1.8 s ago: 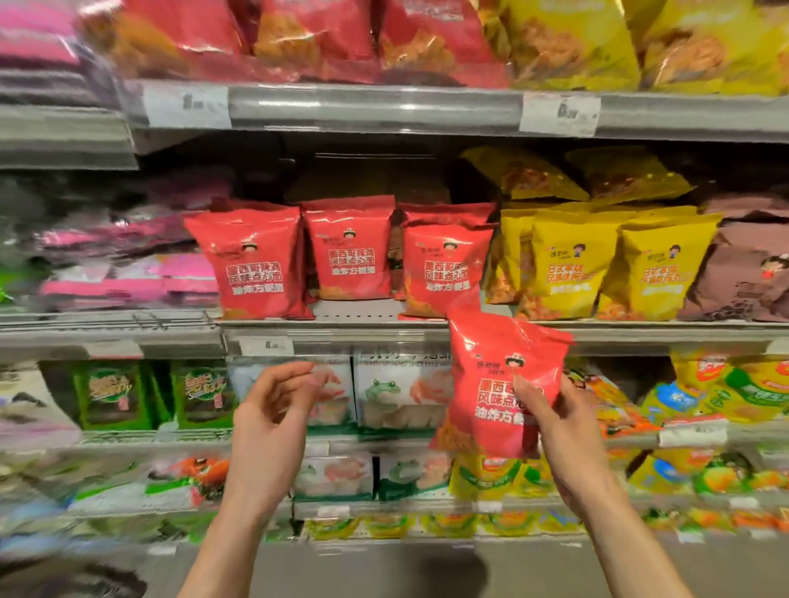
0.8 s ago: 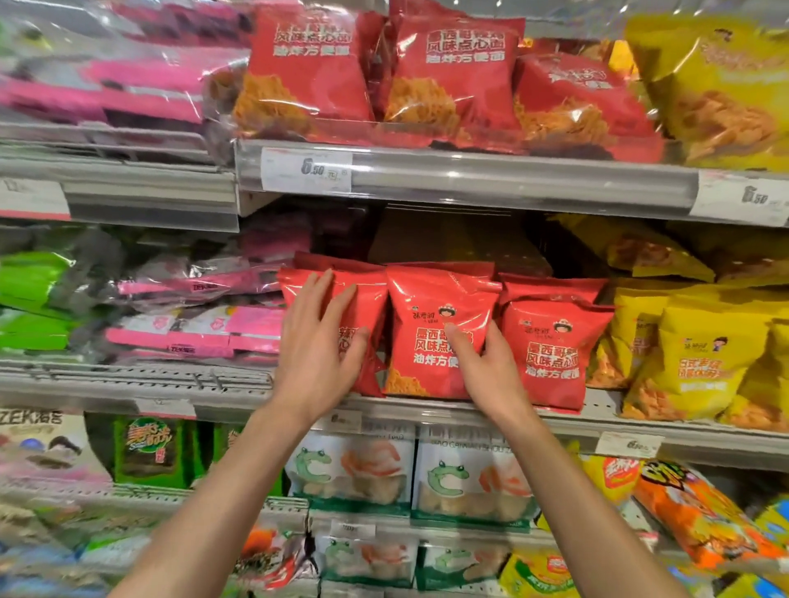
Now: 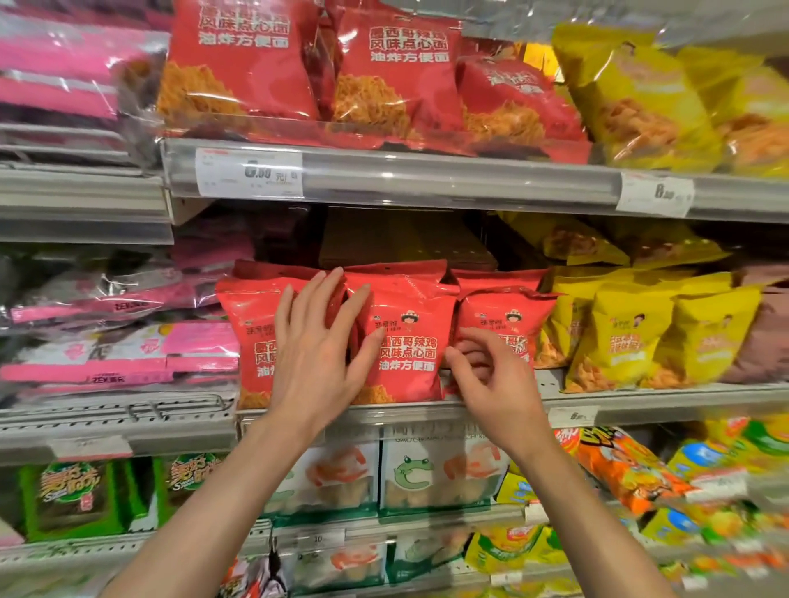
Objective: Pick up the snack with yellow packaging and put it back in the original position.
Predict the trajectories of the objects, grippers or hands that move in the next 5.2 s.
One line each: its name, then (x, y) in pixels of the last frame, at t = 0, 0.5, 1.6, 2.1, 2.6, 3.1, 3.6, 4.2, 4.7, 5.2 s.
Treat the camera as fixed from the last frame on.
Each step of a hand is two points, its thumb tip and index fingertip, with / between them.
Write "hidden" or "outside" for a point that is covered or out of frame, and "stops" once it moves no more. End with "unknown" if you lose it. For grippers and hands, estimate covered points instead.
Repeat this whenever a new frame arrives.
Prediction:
left hand: (376, 327)/(358, 286) (392, 325)/(371, 283) (389, 439)/(386, 428) (566, 511)/(569, 508) (665, 459)/(662, 455) (653, 431)/(656, 425) (721, 454)/(727, 448) (715, 471)/(707, 466) (571, 465)/(554, 456) (542, 447)/(519, 438)
right hand: (444, 351)/(455, 334) (465, 348)/(516, 303) (585, 503)/(574, 500) (775, 552)/(763, 548) outside outside outside outside (638, 441)/(641, 443) (587, 433)/(572, 420)

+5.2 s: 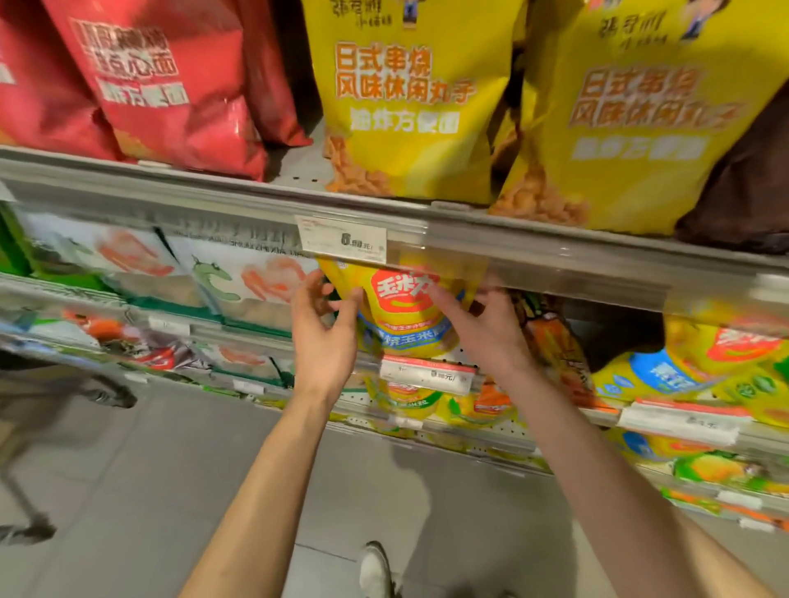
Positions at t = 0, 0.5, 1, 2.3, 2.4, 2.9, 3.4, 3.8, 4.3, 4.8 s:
yellow corn pouch with blue band: (402, 306) (412, 317) (416, 337) (544, 352) (615, 370) outside outside outside outside outside
yellow corn pouch with green band: (764, 390) (764, 390) (764, 390) (764, 390) (764, 390) (764, 390) (764, 390) (741, 355) (718, 350) (741, 355)
left hand: (354, 288)/(327, 270) (368, 293)/(359, 295) (374, 333)/(360, 337) (570, 465)/(489, 335) (678, 511)/(566, 360) outside outside outside outside outside
right hand: (429, 286)/(449, 273) (450, 306)/(442, 310) (446, 338)/(442, 330) (663, 344)/(640, 335) (761, 373)/(734, 366) outside outside outside outside outside

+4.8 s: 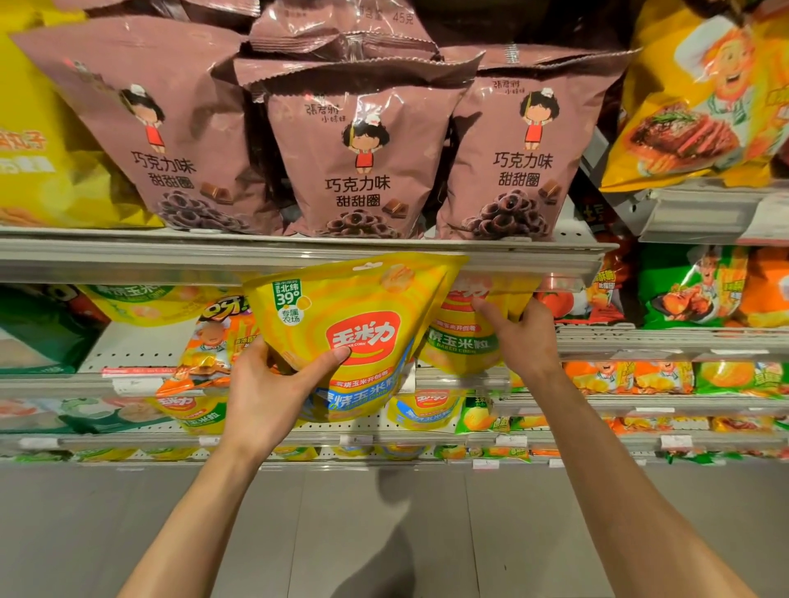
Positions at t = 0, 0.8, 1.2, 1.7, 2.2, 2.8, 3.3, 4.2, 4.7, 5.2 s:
yellow corn pouch with blue band: (357, 338) (378, 338) (458, 334) (472, 325) (473, 325) (467, 326) (459, 332) (468, 330) (460, 319) (454, 319)
yellow corn pouch with green band: (471, 321) (497, 383) (555, 413) (572, 418) (581, 424) (536, 391) (521, 390) (529, 394) (519, 382) (519, 396)
left hand: (341, 355)/(317, 333) (361, 358)/(339, 336) (435, 348)/(412, 328) (451, 337)/(425, 328) (454, 340)/(430, 319) (457, 326)/(434, 333) (462, 325)/(446, 350) (465, 303)/(450, 324) (456, 291)/(440, 318) (446, 311)/(418, 315)
right hand: (480, 301)/(482, 310) (515, 379)/(521, 366) (593, 418)/(599, 403) (610, 429)/(621, 419) (620, 435)/(633, 429) (580, 398)/(586, 383) (559, 388)/(565, 377) (566, 385)/(570, 376) (558, 376)/(560, 369) (553, 394)/(557, 388)

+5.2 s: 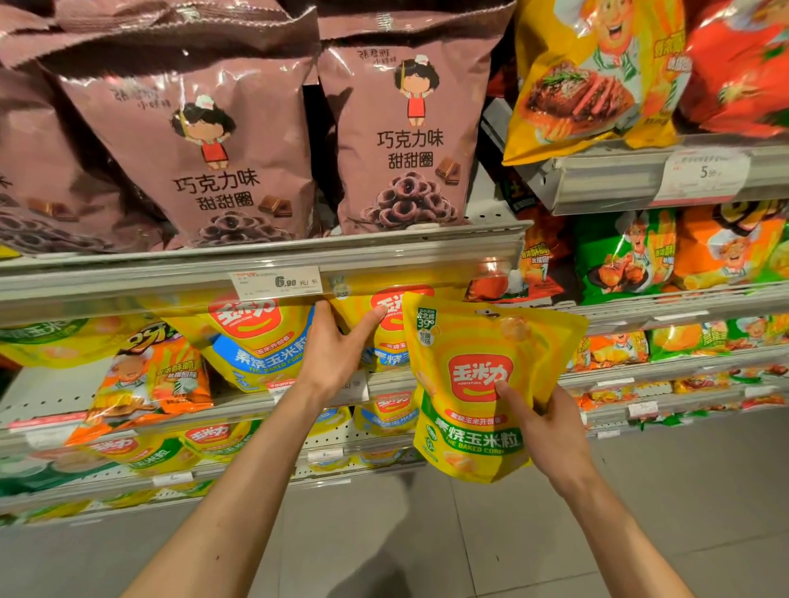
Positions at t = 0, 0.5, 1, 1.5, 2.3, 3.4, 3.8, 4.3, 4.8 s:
yellow corn pouch with blue band: (387, 318) (383, 321) outside stops
yellow corn pouch with green band: (483, 386) (480, 387) (469, 397) (338, 408) outside outside outside outside outside
left hand: (380, 311)/(352, 318) (368, 315)/(339, 299) (303, 390)/(292, 383) (30, 493)/(22, 483) outside outside outside outside outside
right hand: (499, 384)/(502, 378) (494, 383)/(500, 372) (487, 399)/(495, 382) (343, 422)/(357, 402) outside outside outside outside outside/(19, 347)

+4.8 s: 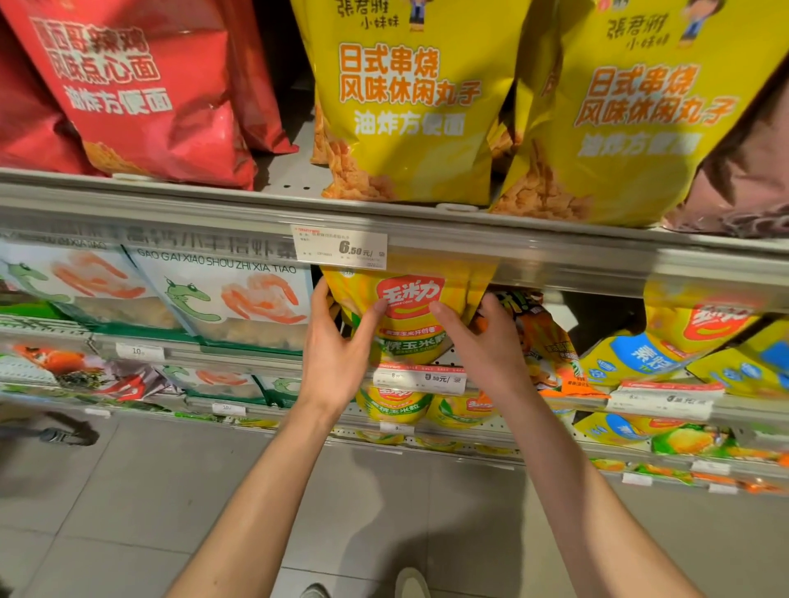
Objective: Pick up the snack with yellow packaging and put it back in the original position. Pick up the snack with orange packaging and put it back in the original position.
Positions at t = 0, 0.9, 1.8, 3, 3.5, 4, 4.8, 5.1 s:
orange potato snack bag: (547, 348) (547, 348) (528, 352) (561, 453) outside hidden hidden outside
left hand: (386, 298)/(354, 272) (357, 335)/(350, 317) (500, 358)/(490, 347) (519, 469)/(509, 428) outside unknown
right hand: (436, 298)/(446, 298) (495, 324)/(490, 320) (593, 370)/(590, 373) (604, 481)/(613, 511) outside unknown

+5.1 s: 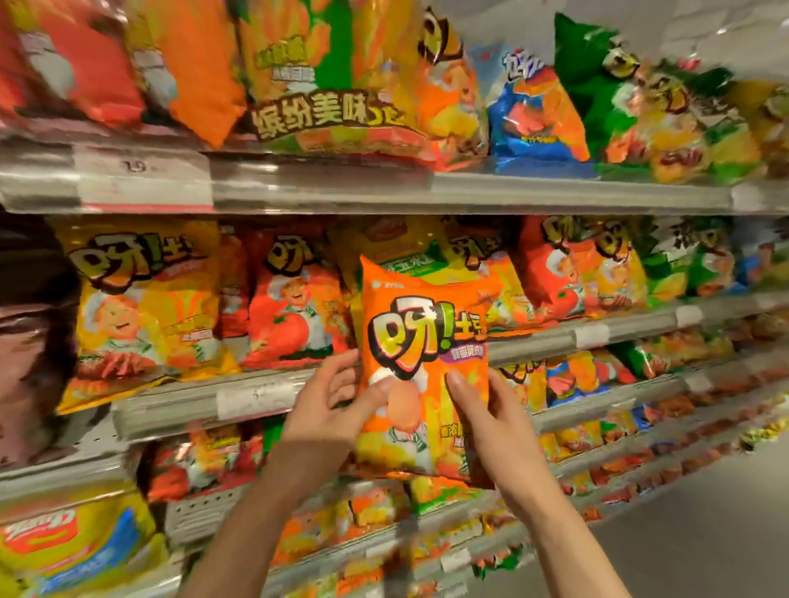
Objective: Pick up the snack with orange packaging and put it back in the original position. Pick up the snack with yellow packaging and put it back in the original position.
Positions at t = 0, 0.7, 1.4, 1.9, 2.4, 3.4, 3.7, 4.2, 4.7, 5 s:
orange potato snack bag: (425, 372) (524, 325) (525, 327) (522, 333) (453, 304) (389, 281) stops
yellow corn pouch with green band: (407, 250) (399, 283) (396, 281) (380, 284) (294, 305) (269, 316) (266, 329) (299, 409) (156, 552) outside
left hand: (395, 391)/(372, 361) (418, 281)/(369, 291) (423, 257)/(383, 281) (399, 258)/(324, 255) (290, 295)/(234, 266) (268, 316)/(205, 286) (266, 340)/(197, 304) (307, 461)/(215, 416) outside outside
right hand: (454, 372)/(451, 363) (556, 314)/(537, 313) (562, 307)/(533, 302) (559, 314)/(533, 308) (482, 276)/(479, 301) (383, 301)/(396, 268) (400, 305)/(417, 269) (353, 403)/(333, 410) (218, 582)/(210, 557) outside

